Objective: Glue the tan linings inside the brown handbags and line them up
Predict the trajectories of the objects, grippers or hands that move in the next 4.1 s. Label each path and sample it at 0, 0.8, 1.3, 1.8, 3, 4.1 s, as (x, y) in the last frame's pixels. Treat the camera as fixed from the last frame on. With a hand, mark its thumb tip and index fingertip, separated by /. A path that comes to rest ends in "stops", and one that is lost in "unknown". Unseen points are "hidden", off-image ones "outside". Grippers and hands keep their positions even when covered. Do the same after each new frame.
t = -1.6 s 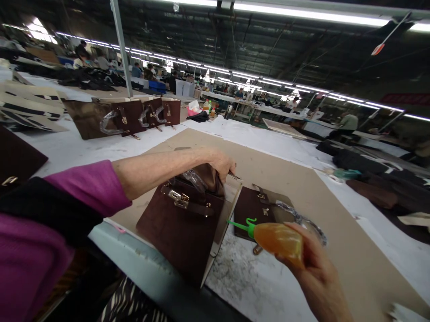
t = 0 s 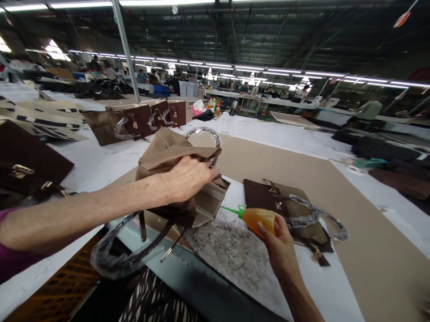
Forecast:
glue squeeze bottle with green nozzle: (259, 220) (248, 214) (245, 221) (244, 226) (236, 256) (243, 265)
brown handbag with tan lining: (180, 179) (173, 191) (169, 198) (168, 201) stops
left hand: (189, 188)/(208, 179) (187, 197)/(202, 195) (178, 208)/(198, 202) (178, 211)/(197, 205) (181, 210)/(198, 207) (181, 208)/(196, 204)
right hand: (261, 223)/(267, 213) (247, 216)/(255, 206) (246, 222)/(251, 212) (246, 225)/(249, 217) (239, 260)/(238, 241) (244, 267)/(251, 249)

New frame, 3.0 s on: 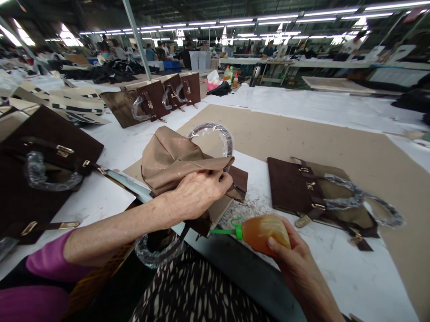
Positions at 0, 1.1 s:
glue squeeze bottle with green nozzle: (264, 233) (272, 243)
right hand: (268, 238)/(265, 220) (274, 246)/(281, 229)

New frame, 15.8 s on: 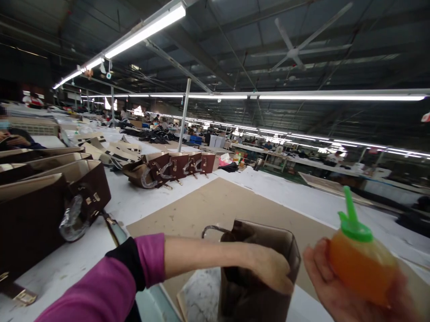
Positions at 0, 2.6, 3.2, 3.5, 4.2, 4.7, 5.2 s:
brown handbag with tan lining: (257, 273) (239, 281) (244, 286) stops
left hand: (293, 288)/(275, 283) (256, 238)/(262, 241) (260, 245)/(268, 253) (261, 247)/(270, 255) (262, 248)/(271, 258) (263, 249)/(268, 258) (263, 250)/(271, 261)

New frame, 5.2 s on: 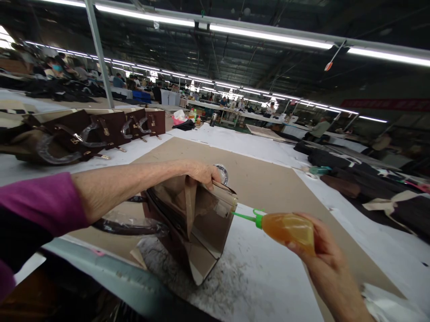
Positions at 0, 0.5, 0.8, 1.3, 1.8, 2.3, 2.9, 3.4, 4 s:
glue squeeze bottle with green nozzle: (288, 231) (274, 246) (265, 254) (257, 270) (259, 270) (259, 249) (255, 244) (248, 234) (246, 248)
brown handbag with tan lining: (190, 224) (193, 223) (193, 222) (190, 225) (177, 239) (180, 226) (175, 228) stops
left hand: (209, 190)/(215, 195) (210, 190)/(215, 195) (210, 191)/(215, 198) (208, 198)/(215, 204) (196, 196)/(205, 203) (195, 191)/(202, 197) (196, 197)/(199, 202) (194, 198)/(198, 204) (194, 200)/(201, 204)
right hand: (286, 236)/(295, 217) (274, 254)/(281, 233) (266, 261)/(270, 242) (256, 276)/(260, 256) (266, 270)/(266, 256) (267, 247)/(262, 240) (257, 241)/(259, 236) (248, 233)/(253, 226) (247, 244)/(249, 238)

